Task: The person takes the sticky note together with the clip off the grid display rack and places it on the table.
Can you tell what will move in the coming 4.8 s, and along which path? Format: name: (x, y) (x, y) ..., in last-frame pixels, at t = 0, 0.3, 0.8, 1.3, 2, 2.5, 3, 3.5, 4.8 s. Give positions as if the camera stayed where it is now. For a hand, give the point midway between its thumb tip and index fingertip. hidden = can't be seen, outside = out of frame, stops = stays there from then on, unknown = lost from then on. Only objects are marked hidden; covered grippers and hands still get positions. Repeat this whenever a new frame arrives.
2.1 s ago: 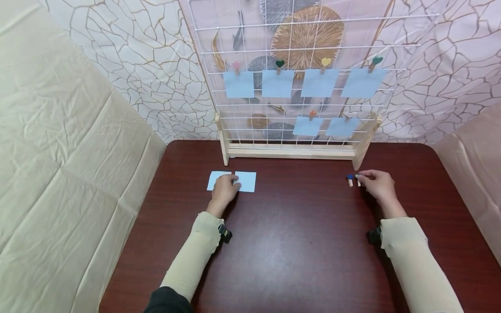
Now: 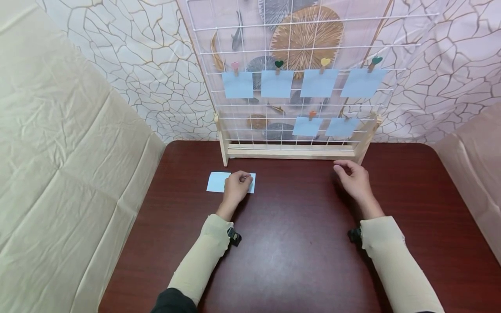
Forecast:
left hand: (257, 176) (261, 175) (269, 174) (276, 170) (282, 156) (289, 146) (294, 141) (296, 133) (301, 128)
right hand: (338, 164) (336, 161) (328, 152) (326, 137) (324, 123) (323, 114) (319, 111) stops

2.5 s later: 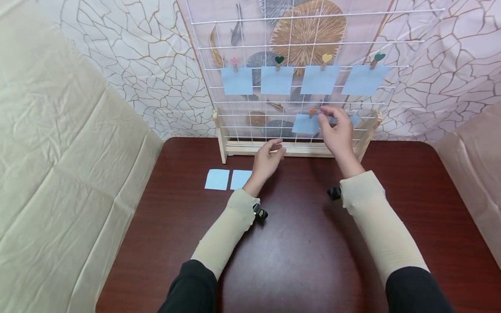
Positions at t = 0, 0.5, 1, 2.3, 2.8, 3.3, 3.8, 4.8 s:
light blue sticky note: (306, 124) (306, 124) (306, 124) (307, 125) (306, 127) (300, 131) (299, 134) (289, 150)
orange heart clip: (312, 112) (312, 112) (312, 112) (312, 112) (313, 113) (316, 113) (320, 119) (321, 138)
left hand: (288, 144) (293, 139) (296, 131) (301, 126) (298, 128) (294, 131) (292, 133) (282, 149)
right hand: (324, 112) (320, 109) (317, 108) (317, 110) (318, 109) (321, 110) (325, 116) (327, 133)

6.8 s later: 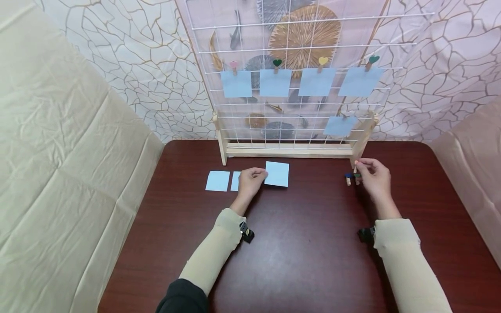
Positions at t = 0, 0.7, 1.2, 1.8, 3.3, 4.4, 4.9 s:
light blue sticky note: (277, 174) (273, 180) (272, 184) stops
orange heart clip: (355, 168) (367, 173) (369, 177) stops
left hand: (272, 171) (268, 176) (267, 177) (266, 177) (267, 180) (283, 171) (292, 164)
right hand: (360, 161) (372, 167) (373, 171) (371, 172) (371, 171) (362, 155) (360, 143)

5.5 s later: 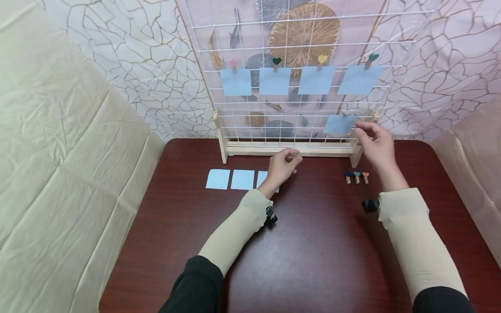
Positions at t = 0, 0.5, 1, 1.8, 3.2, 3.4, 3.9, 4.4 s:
light blue sticky note: (341, 124) (341, 124) (341, 124) (341, 124) (341, 126) (340, 126) (339, 129) (334, 132)
left hand: (304, 154) (311, 146) (320, 137) (326, 128) (334, 126) (334, 126) (332, 128) (327, 132)
right hand: (359, 127) (360, 116) (358, 113) (356, 110) (351, 110) (352, 110) (354, 109) (355, 112)

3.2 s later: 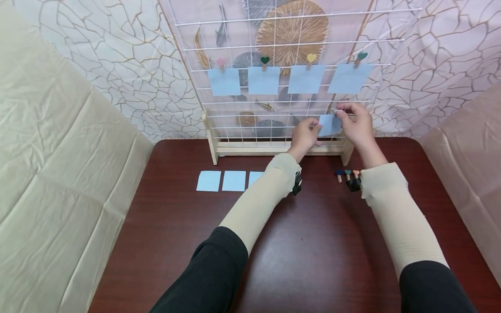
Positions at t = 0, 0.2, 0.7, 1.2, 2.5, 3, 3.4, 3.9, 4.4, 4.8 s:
light blue sticky note: (331, 125) (331, 125) (329, 128) (325, 131) (314, 145) (310, 151) (308, 155) (305, 164) (299, 170) (294, 175)
white heart clip: (337, 113) (338, 113) (340, 112) (342, 114) (344, 131) (349, 138) (351, 145) (356, 156) (359, 163) (363, 168)
left hand: (325, 125) (325, 125) (322, 127) (318, 131) (307, 144) (304, 151) (302, 153) (300, 161) (294, 167) (290, 171)
right hand: (342, 109) (342, 108) (344, 108) (346, 111) (348, 127) (353, 134) (357, 139) (361, 151) (362, 157) (366, 162)

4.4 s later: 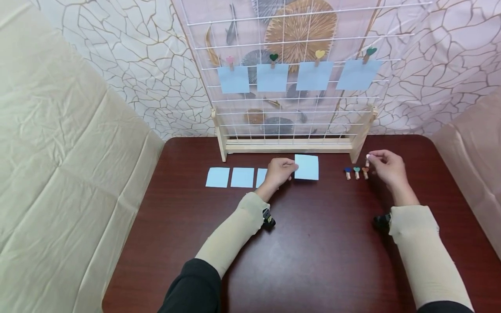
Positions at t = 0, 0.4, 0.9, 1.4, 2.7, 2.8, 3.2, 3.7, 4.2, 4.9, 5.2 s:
light blue sticky note: (307, 167) (301, 172) (299, 177) (297, 179) stops
white heart clip: (368, 160) (372, 165) (374, 170) stops
left hand: (301, 164) (298, 168) (295, 171) (292, 168) (290, 177) (290, 177) (285, 176) (278, 171) (266, 167) (248, 152) (244, 140)
right hand: (372, 154) (375, 159) (377, 164) (376, 166) (374, 162) (370, 161) (351, 162) (324, 157) (298, 156) (272, 143) (267, 135)

